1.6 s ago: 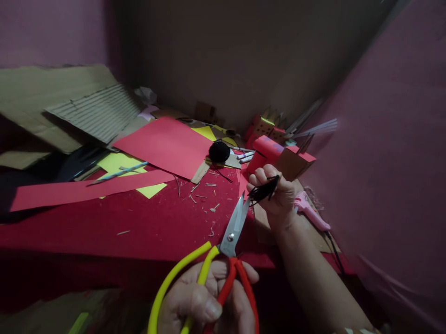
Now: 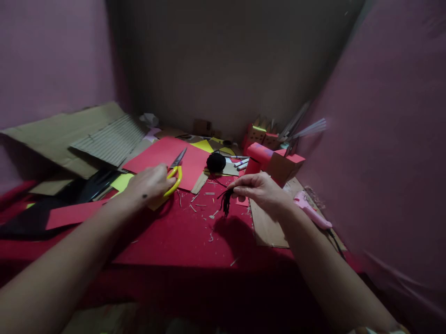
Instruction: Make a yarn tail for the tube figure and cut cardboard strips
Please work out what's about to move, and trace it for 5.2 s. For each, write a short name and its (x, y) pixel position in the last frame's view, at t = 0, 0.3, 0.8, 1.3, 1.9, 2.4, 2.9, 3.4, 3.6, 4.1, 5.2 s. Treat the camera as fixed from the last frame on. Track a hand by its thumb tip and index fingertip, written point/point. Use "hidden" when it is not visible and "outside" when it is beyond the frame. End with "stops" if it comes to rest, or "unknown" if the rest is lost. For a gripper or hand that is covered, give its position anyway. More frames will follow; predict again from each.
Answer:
scissors with red and yellow handles: (171, 171) (182, 172) stops
bunch of black yarn strands: (227, 198) (234, 195) (253, 179) (254, 177) (250, 182) (247, 183) (251, 186) (241, 178) (236, 173) hidden hidden
red tube animal figure with cardboard head: (272, 161) (272, 161) (272, 161) (272, 161) (272, 161) (272, 161) (272, 161) (272, 161) (271, 160) (259, 166) (254, 172)
left hand: (177, 175)/(170, 183) (209, 171)/(207, 169) (263, 185)/(260, 187) (253, 183)/(254, 183) (248, 187)/(248, 191) (258, 190)/(259, 171) (252, 192)/(253, 182) (242, 182)/(241, 186) (237, 177)/(235, 182) (216, 148)/(218, 154) (233, 160)/(233, 167)
right hand: (231, 190)/(228, 190) (236, 184)/(233, 187) (253, 179)/(254, 185) (259, 176)/(262, 186) (255, 182)/(255, 187) (256, 180)/(255, 185) (257, 182)/(260, 187) (284, 167)/(299, 158) (277, 166)/(299, 148) (288, 173)/(280, 146) (278, 166)/(268, 146)

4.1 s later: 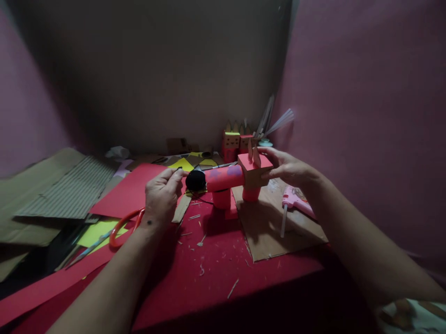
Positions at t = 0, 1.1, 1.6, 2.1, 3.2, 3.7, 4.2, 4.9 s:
bunch of black yarn strands: hidden hidden (172, 197) (180, 202) (175, 215) (178, 230) (186, 224) (188, 224)
red tube animal figure with cardboard head: (238, 176) (233, 184) (212, 195) stops
pink hot glue gun: (295, 200) (295, 200) hidden hidden (294, 199) (310, 197) (268, 240) (256, 233)
left hand: (186, 172)/(189, 177) (205, 181)/(207, 188) (177, 202)/(180, 206) (186, 206)/(191, 210) (184, 219)/(185, 220) (195, 223)/(189, 212) (198, 222)/(198, 211) (199, 222)/(202, 213)
right hand: (266, 177)/(253, 150) (254, 173)/(241, 152) (235, 176)/(220, 156) (230, 183)/(217, 161) (303, 208)/(297, 194) (307, 213)/(300, 211) (278, 272)/(258, 235) (263, 252)/(258, 258)

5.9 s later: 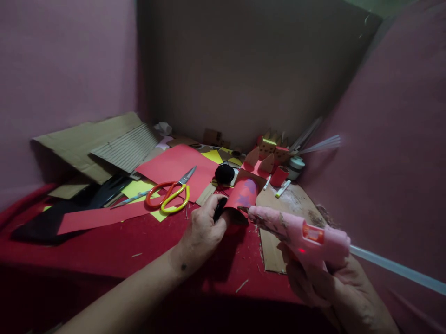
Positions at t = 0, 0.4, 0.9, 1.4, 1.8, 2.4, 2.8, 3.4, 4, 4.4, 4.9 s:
bunch of black yarn strands: (220, 208) (219, 208) (221, 208) (220, 207) (209, 218) (235, 259) (234, 260) (234, 259) (223, 209) stops
pink hot glue gun: (307, 238) (304, 238) (305, 239) (348, 256) (322, 229) (331, 237) stops
left hand: (231, 209)/(233, 200) (231, 209)/(234, 202) (231, 209)/(234, 202) (233, 210)/(232, 200) (211, 219)/(209, 218) (241, 256)/(238, 258) (240, 263)/(243, 258) (238, 274)/(254, 265) (232, 214)/(240, 209) (232, 213)/(238, 207) (233, 215)/(240, 206)
right hand: (303, 257)/(285, 260) (303, 258)/(286, 267) (303, 258)/(288, 264) (318, 251)/(305, 222) (326, 237)/(327, 231) (258, 255)/(249, 254) (253, 256)/(256, 267) (253, 255)/(257, 267) (241, 211)/(242, 205) (239, 210)/(239, 209) (247, 209)/(244, 205)

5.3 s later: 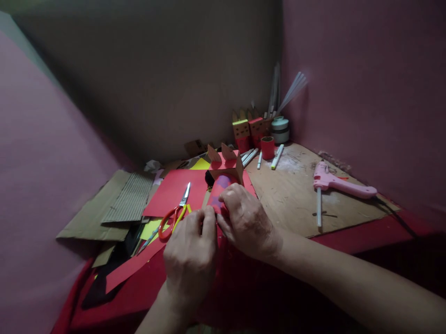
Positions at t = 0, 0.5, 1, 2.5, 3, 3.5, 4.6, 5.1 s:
bunch of black yarn strands: hidden hidden hidden (211, 228) (183, 207) (174, 177) (200, 137) (213, 119)
red tube animal figure with cardboard head: (222, 186) (222, 185) (223, 186) (226, 190) (219, 181) (215, 179) (228, 159) (240, 150)
left hand: (211, 221)/(213, 208) (212, 217)/(214, 208) (213, 216)/(216, 209) (223, 228)/(221, 213) (220, 219)/(217, 206) (209, 204)/(205, 191) (204, 204)/(205, 199) (205, 204)/(207, 200)
right hand: (220, 208)/(220, 208) (221, 208)/(219, 208) (220, 208)/(220, 209) (251, 184)/(244, 166) (239, 195)/(236, 186) (228, 212)/(227, 195) (229, 192)/(236, 179) (235, 184)/(244, 177)

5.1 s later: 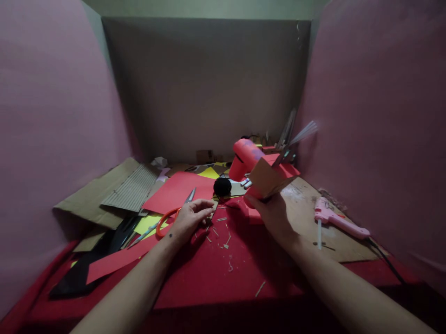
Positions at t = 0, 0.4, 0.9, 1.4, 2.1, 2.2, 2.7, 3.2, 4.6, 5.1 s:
bunch of black yarn strands: (245, 137) (250, 115) (237, 123) (233, 128) hidden hidden hidden hidden hidden hidden
red tube animal figure with cardboard head: (258, 168) (262, 142) (249, 140) (242, 145) (238, 155) stops
short brown cardboard tube: hidden hidden hidden hidden (210, 165) (210, 165) (214, 156) (259, 186) (271, 186) (271, 186)
left hand: (215, 210)/(215, 207) (225, 219)/(230, 218) (218, 168)/(217, 168) (225, 163)/(222, 161) (201, 166)/(203, 167) (200, 165)/(203, 167) (203, 154)/(206, 157) (256, 178)/(253, 181) (241, 212)/(237, 222) (236, 213)/(232, 220)
right hand: (249, 196)/(256, 193) (250, 167)/(259, 163) (240, 158)/(251, 155) (235, 159)/(246, 156) (232, 169)/(242, 169) (233, 170)/(241, 170) (247, 174)/(245, 170) (214, 240)/(210, 237) (238, 210)/(242, 205) (237, 213)/(238, 210)

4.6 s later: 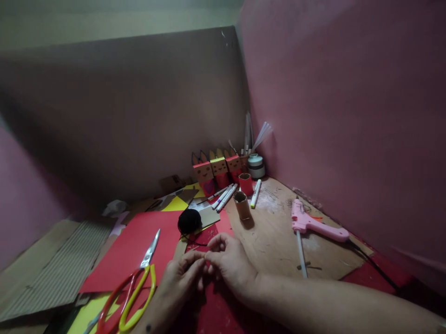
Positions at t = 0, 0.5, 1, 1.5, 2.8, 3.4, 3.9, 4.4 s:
left hand: (210, 259)/(210, 270) (205, 260)/(203, 271) (203, 255)/(206, 265) (200, 257)/(206, 257) (202, 260)/(203, 255) (202, 256)/(201, 266) stops
right hand: (205, 256)/(210, 247) (204, 263)/(204, 259) (204, 260)/(202, 246) (202, 262)/(202, 248) (202, 262)/(201, 246) (203, 260)/(200, 246) (204, 254)/(205, 243) (205, 259)/(199, 252)

